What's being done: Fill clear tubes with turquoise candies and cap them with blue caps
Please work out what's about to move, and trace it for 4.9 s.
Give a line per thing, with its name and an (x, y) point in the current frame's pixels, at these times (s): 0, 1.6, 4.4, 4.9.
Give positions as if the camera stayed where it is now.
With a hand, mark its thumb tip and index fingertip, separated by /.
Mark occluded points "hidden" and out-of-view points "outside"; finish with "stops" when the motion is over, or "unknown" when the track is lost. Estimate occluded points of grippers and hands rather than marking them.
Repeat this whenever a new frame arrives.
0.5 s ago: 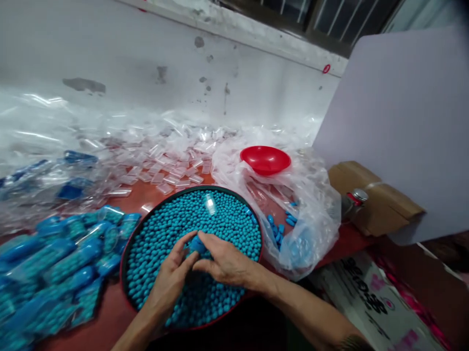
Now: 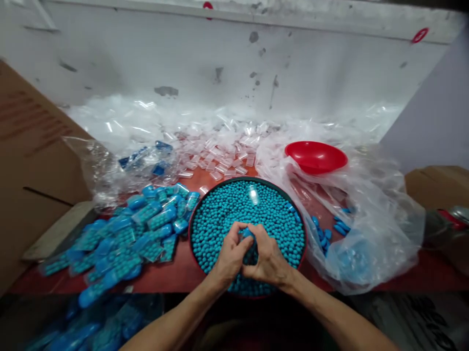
left hand: (254, 236)/(252, 231) (215, 205)/(216, 195) (359, 225)/(365, 221) (340, 227)/(340, 223)
right hand: (243, 261)/(246, 226) (323, 232)/(319, 217) unknown

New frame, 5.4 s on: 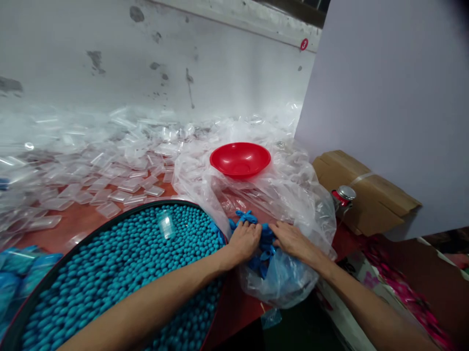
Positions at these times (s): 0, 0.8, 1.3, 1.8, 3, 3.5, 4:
large plastic bag of blue caps: (275, 234) (266, 256) stops
clear plastic tube: hidden hidden hidden hidden hidden (108, 299) (67, 314)
left hand: (257, 239)/(260, 230) (93, 196)/(87, 190) unknown
right hand: (274, 236)/(268, 230) (155, 193)/(150, 195) (140, 167)/(149, 173) (134, 167)/(134, 174) (132, 259)/(142, 254) (109, 310)/(126, 316) outside

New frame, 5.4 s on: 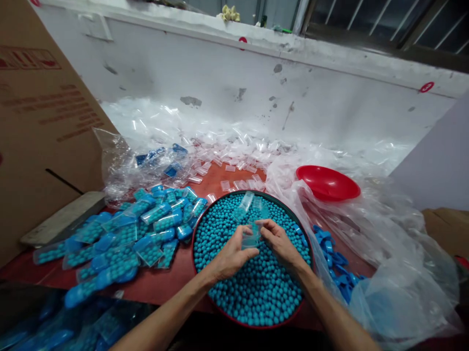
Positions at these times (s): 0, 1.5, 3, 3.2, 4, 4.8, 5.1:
blue tube cap: hidden hidden hidden hidden hidden (284, 226) (259, 238)
left hand: (255, 251)/(254, 235) (260, 250)/(252, 219) (246, 248)/(244, 232) (254, 247)/(251, 228) (255, 250)/(254, 225) (255, 250)/(253, 245) (254, 245)/(254, 242)
right hand: (260, 229)/(256, 226) (257, 239)/(257, 236) (270, 206)/(262, 212) unknown

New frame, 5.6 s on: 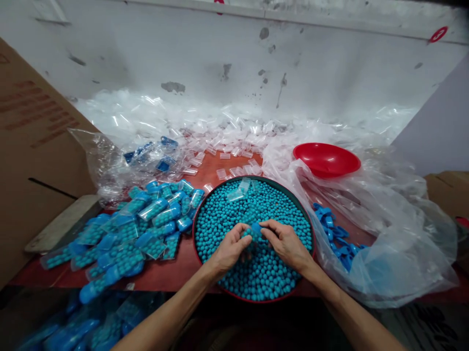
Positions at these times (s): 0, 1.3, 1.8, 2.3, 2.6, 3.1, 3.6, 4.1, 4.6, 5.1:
clear plastic tube: (250, 241) (252, 240) (253, 250) (207, 221) (183, 206) hidden hidden hidden hidden hidden
blue tube cap: (256, 230) (254, 230) (252, 237) (210, 212) (187, 198) hidden hidden hidden hidden hidden
clear plastic tube: hidden hidden hidden (250, 221) (250, 221) (249, 221) (249, 222) (241, 224) (248, 235) (243, 236)
blue tube cap: hidden hidden hidden hidden hidden hidden hidden hidden (266, 225) (251, 228)
handful of blue caps: hidden hidden hidden hidden (328, 214) (325, 203) (280, 214) (273, 211) stops
left hand: (255, 236)/(254, 233) (255, 240)/(252, 219) (259, 242)/(257, 235) unknown
right hand: (262, 229)/(254, 225) (257, 244)/(254, 220) (245, 267)/(254, 228) (265, 233)/(261, 223) (323, 218)/(321, 212) (322, 205)/(321, 201) (285, 204)/(280, 193) (276, 219)/(280, 219) (279, 222)/(270, 213) (264, 231)/(256, 223)

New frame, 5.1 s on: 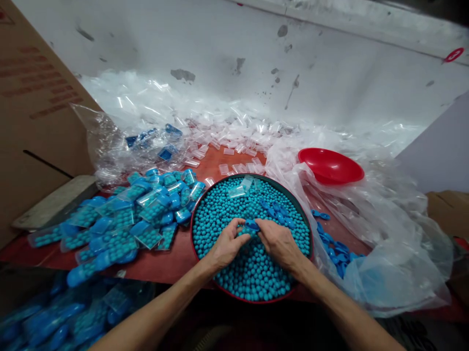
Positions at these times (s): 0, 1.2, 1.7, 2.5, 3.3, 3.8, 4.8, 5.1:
clear plastic tube: (245, 234) (245, 240) (246, 239) (244, 242) (250, 239) (253, 252) (177, 196) hidden
blue tube cap: (252, 226) (252, 231) (251, 231) (249, 235) (254, 232) (252, 238) (183, 191) hidden
left hand: (252, 235)/(249, 228) (255, 245)/(253, 222) (254, 244)/(254, 225) (255, 250)/(253, 224) (255, 244)/(257, 226) (259, 244)/(259, 235) (190, 197)/(187, 183) (249, 220)/(250, 211)
right hand: (265, 231)/(258, 222) (264, 238)/(258, 234) (259, 240)/(252, 238) (258, 243)/(250, 237) (265, 233)/(260, 217) (247, 264)/(253, 231) (259, 219)/(255, 209) (256, 225)/(253, 217)

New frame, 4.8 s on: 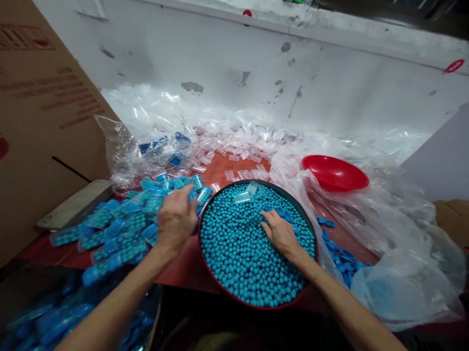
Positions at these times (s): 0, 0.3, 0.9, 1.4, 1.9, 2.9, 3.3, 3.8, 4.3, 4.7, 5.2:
clear plastic tube: (255, 221) (253, 220) (247, 228) (248, 234) (251, 234) (253, 234) (255, 236) (255, 238) (251, 240) (256, 240) (259, 250)
blue tube cap: hidden hidden hidden hidden hidden (266, 229) (261, 229) (260, 232) (255, 232) (260, 234) (259, 236)
left hand: (200, 201)/(196, 188) (254, 225)/(255, 217) (253, 227)/(252, 225) (256, 231)/(254, 229) (258, 234)/(255, 231) (258, 236)/(257, 230) (260, 237)/(261, 226) (262, 241)/(261, 224) (259, 237)/(258, 227) (264, 243)/(262, 225) (267, 241)/(264, 232)
right hand: (264, 224)/(260, 214) (261, 230)/(258, 222) (281, 222)/(271, 213) (276, 231)/(269, 232) (286, 220)/(282, 221) (273, 234)/(265, 224) (268, 230)/(261, 226) (265, 234)/(260, 237) (265, 243)/(257, 231) (268, 237)/(263, 229) (251, 259)/(261, 227)

